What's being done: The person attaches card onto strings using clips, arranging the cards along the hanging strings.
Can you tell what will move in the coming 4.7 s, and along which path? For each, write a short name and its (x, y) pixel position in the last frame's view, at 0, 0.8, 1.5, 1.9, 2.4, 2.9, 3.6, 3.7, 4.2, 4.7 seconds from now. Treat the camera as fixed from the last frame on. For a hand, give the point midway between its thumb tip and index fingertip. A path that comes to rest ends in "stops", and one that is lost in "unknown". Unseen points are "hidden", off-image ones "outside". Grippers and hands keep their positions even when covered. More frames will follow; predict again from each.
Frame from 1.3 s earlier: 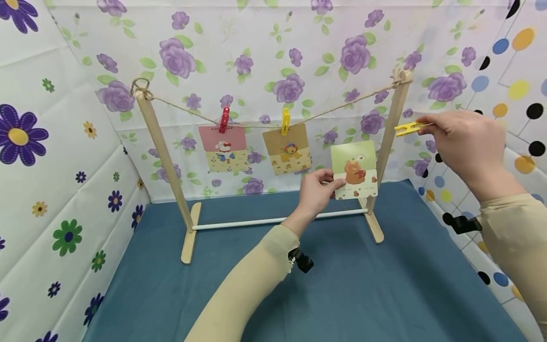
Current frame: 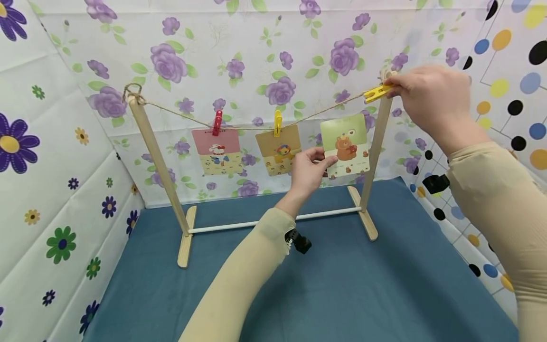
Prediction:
yellow clothespin: (377, 93) (357, 92) (357, 97) (357, 99) (356, 105) (358, 109) (358, 112) (357, 113) (358, 113) hidden
right hand: (381, 84) (361, 84) (362, 89) (360, 95) (358, 99) (359, 103) (360, 108) stops

